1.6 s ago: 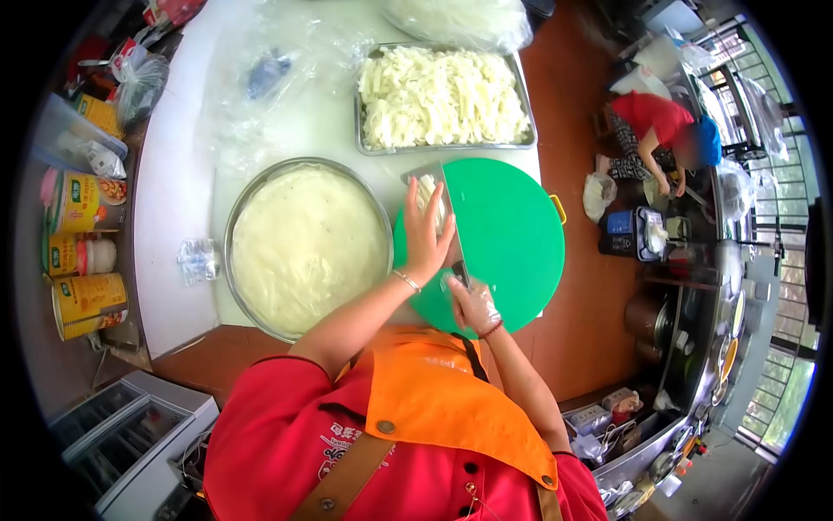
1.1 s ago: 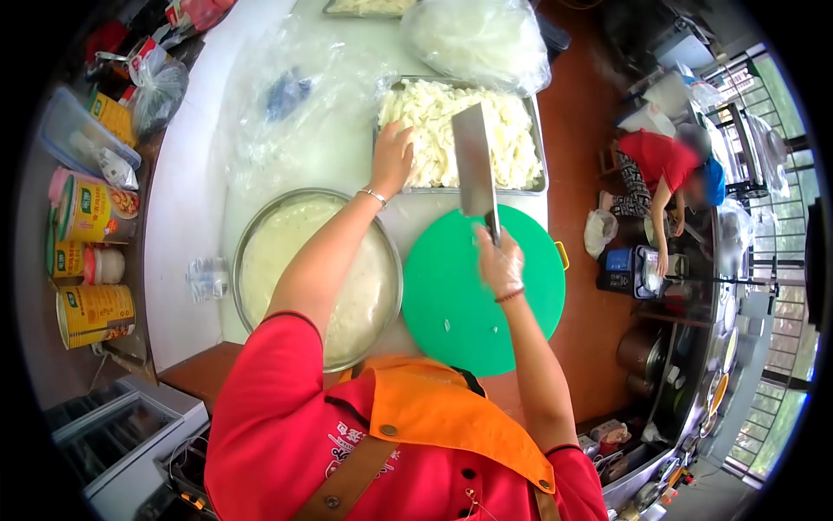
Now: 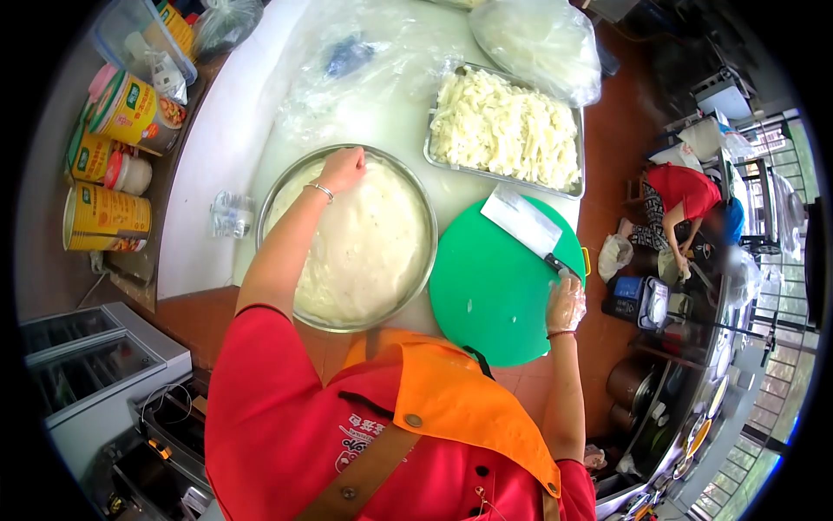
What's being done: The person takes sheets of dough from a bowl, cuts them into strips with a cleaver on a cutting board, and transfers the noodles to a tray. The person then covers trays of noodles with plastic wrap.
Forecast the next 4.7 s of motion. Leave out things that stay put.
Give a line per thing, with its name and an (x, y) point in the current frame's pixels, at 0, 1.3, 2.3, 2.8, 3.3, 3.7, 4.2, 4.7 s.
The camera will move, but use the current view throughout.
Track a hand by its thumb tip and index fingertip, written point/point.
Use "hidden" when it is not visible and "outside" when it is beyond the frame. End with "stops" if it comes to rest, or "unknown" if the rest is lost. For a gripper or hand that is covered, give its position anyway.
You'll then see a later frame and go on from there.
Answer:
thin white dough sheet: (354, 237) (337, 291) (338, 284) (330, 319) (488, 353) (537, 303) (504, 295) (498, 289)
left hand: (365, 167)/(360, 164) (308, 265)/(312, 258) (288, 266)/(285, 257) (290, 286)/(284, 284) (375, 280)/(365, 275) (471, 256)/(471, 251) (411, 252)/(415, 245) (353, 165)/(350, 159)
right hand: (556, 285)/(564, 275) (383, 257)/(379, 253) (405, 243)/(408, 232) (387, 290)/(380, 282) (583, 327)/(582, 312) (586, 298)/(587, 299) (560, 322)/(561, 316) (518, 307)/(518, 305)

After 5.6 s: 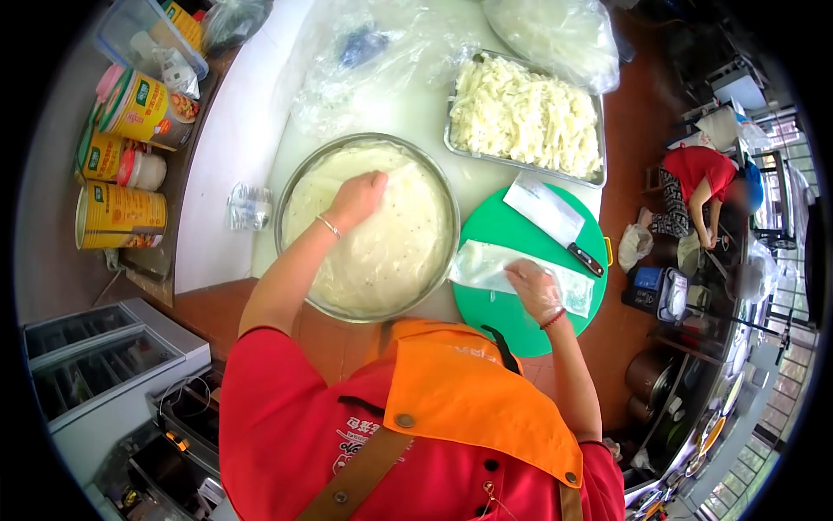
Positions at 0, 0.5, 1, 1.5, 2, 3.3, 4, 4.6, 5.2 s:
steel cleaver with black handle: (551, 218) (551, 218) (551, 218) (551, 218) (551, 218) (551, 218) (588, 279) (583, 304) (581, 298)
thin white dough sheet: (374, 238) (382, 278) (369, 273) (371, 264) (365, 272) (538, 277) (518, 275) stops
left hand: (381, 188)/(378, 185) (370, 262)/(369, 252) (336, 302)/(334, 295) (307, 253)/(302, 241) (316, 260)/(311, 260) (475, 250)/(479, 240) (596, 246)/(601, 243) (597, 279)/(607, 272) (594, 279)/(604, 265)
right hand: (509, 275)/(511, 270) (410, 242)/(405, 239) (430, 280)/(425, 277) (436, 225)/(432, 220) (411, 257)/(405, 253) (602, 269)/(611, 264) (595, 329)/(601, 336) (576, 347)/(580, 354) (574, 342)/(579, 350)

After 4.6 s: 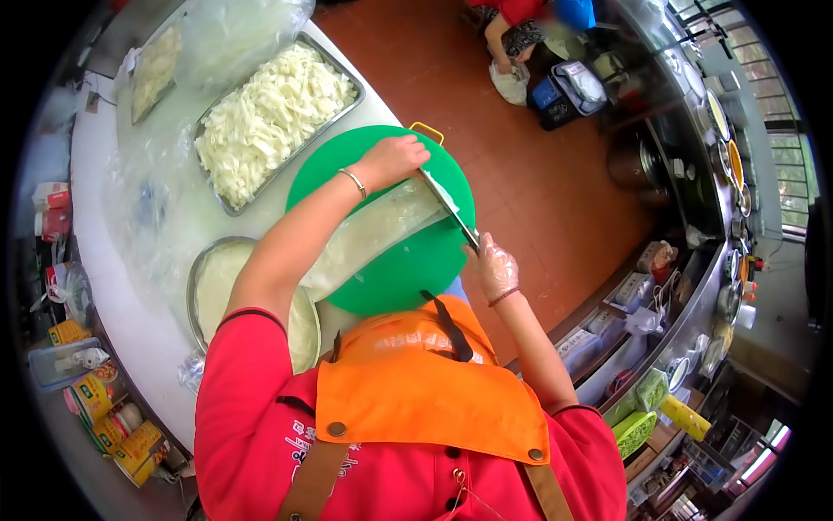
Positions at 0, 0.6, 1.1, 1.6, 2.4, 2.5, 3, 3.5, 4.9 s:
steel cleaver with black handle: (445, 202) (435, 201) (425, 206) (412, 216) (395, 226) (394, 235) (385, 241) (375, 247) (349, 263)
left hand: (419, 176)/(419, 162) (414, 181)/(409, 162) (397, 185)/(392, 168) (382, 192)/(378, 176) (362, 211)/(356, 196) (360, 212)/(354, 197) (347, 217)/(340, 202) (336, 223)/(331, 211) (320, 251)/(308, 236)
right hand: (467, 248)/(482, 248) (457, 248)/(475, 248) (446, 249)/(466, 249) (436, 255)/(455, 254) (415, 273)/(436, 271) (412, 278)/(434, 275) (401, 283)/(422, 279) (395, 287)/(414, 281) (374, 303)/(392, 297)

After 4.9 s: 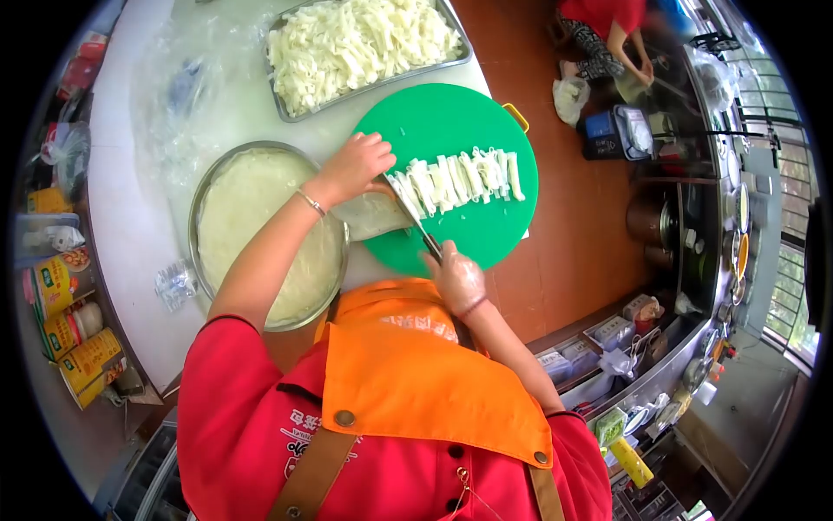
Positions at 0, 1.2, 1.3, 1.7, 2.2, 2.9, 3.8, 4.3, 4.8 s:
steel cleaver with black handle: (409, 211) (400, 210) (400, 206) (429, 168) (425, 125) stops
thin white dough sheet: (372, 215) (372, 215) (372, 215) (350, 205) (352, 197) stops
bunch of cut noodles: (459, 180) (459, 180) (459, 180) (459, 180) (459, 180) (438, 182) (370, 20) (378, 24) hidden
left hand: (385, 188)/(382, 167) (377, 195)/(371, 166) (385, 187)/(383, 155) (366, 196)/(365, 188) (376, 183)/(371, 179) (425, 166)/(417, 162) outside (342, 17)/outside (331, 117)/(336, 104)
right hand: (428, 260)/(448, 259) (416, 251)/(434, 248) (421, 248)/(437, 246) (470, 230)/(471, 237) (498, 142)/(486, 125) (429, 177)/(448, 166) (355, 3)/outside (383, 8)/outside (429, 123)/(424, 125)

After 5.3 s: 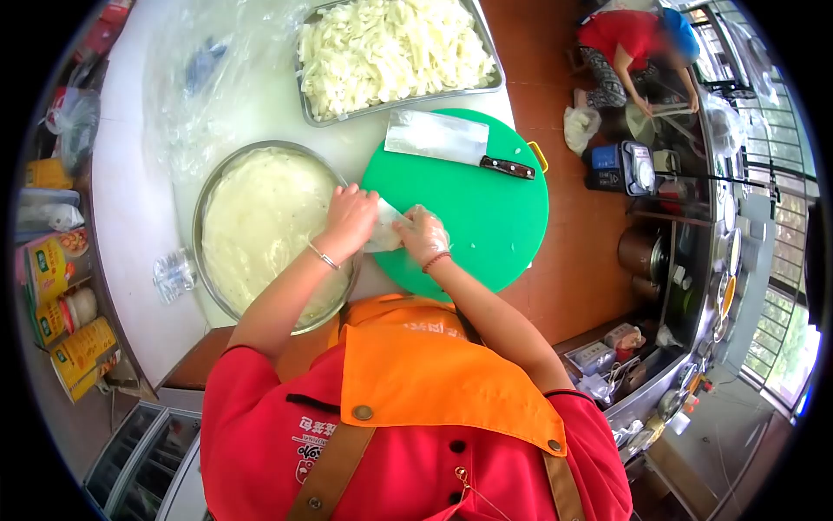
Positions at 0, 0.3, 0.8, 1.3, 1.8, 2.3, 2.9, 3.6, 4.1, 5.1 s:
steel cleaver with black handle: (450, 142) (450, 142) (450, 142) (450, 142) (450, 142) (450, 142) (488, 168) (482, 224) stops
thin white dough sheet: (384, 227) (383, 234) (382, 239) (388, 241) (460, 219) (470, 224) (469, 225) (470, 224) (470, 232) (470, 232)
left hand: (373, 215)/(368, 208) (369, 217)/(367, 214) (375, 226)/(370, 211) (389, 241)/(387, 235) (459, 204)/(462, 182) (457, 207)/(459, 188) (465, 207)/(460, 195) (441, 236)/(458, 223) (458, 205)/(476, 193) (461, 193)/(466, 183)
right hand: (394, 225)/(408, 220) (390, 242)/(396, 244) (393, 242)/(404, 223) (390, 254)/(396, 239) (468, 229)/(477, 217) (500, 171)/(506, 139) (503, 212)/(519, 201) (496, 276)/(504, 271) (491, 274)/(503, 275) (485, 280)/(500, 281)

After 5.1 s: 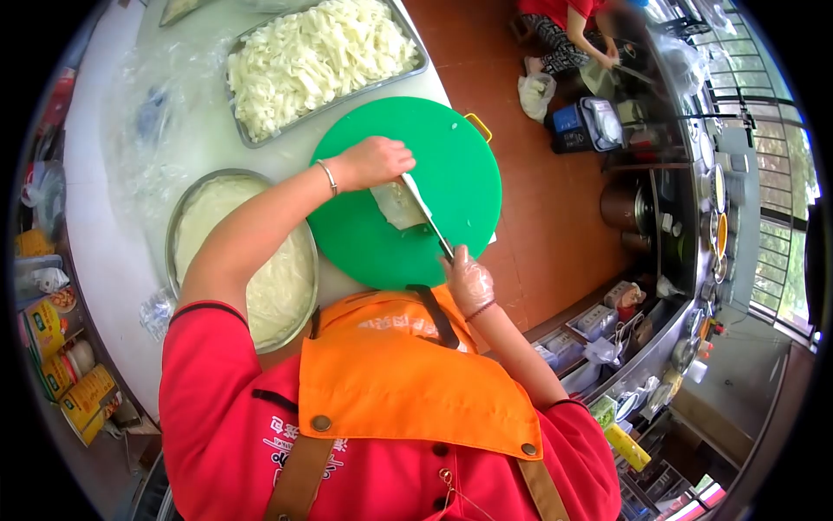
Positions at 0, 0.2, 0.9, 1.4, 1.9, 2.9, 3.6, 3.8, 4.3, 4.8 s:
steel cleaver with black handle: (423, 208) (424, 209) (421, 213) (405, 217) (400, 216) (402, 203) (366, 100) (391, 156) (389, 150) (365, 165)
bunch of cut noodles: hidden hidden (415, 198) (415, 198) (415, 198) (382, 183) (242, 99) hidden hidden hidden
left hand: (397, 180)/(399, 168) (398, 180)/(399, 168) (393, 185)/(391, 165) (384, 193)/(380, 170) (376, 194)/(379, 166) (408, 204)/(390, 171) (260, 115)/(253, 95) (212, 201)/(204, 193) (200, 202)/(196, 204) (214, 236)/(213, 234)
right hand: (442, 263)/(458, 260) (442, 259)/(458, 259) (436, 261)/(454, 260) (422, 259)/(440, 259) (414, 260)/(431, 259) (414, 258)/(417, 262) (409, 160)/(426, 160) (448, 188)/(465, 183) (451, 176)/(458, 160) (339, 216)/(337, 195)

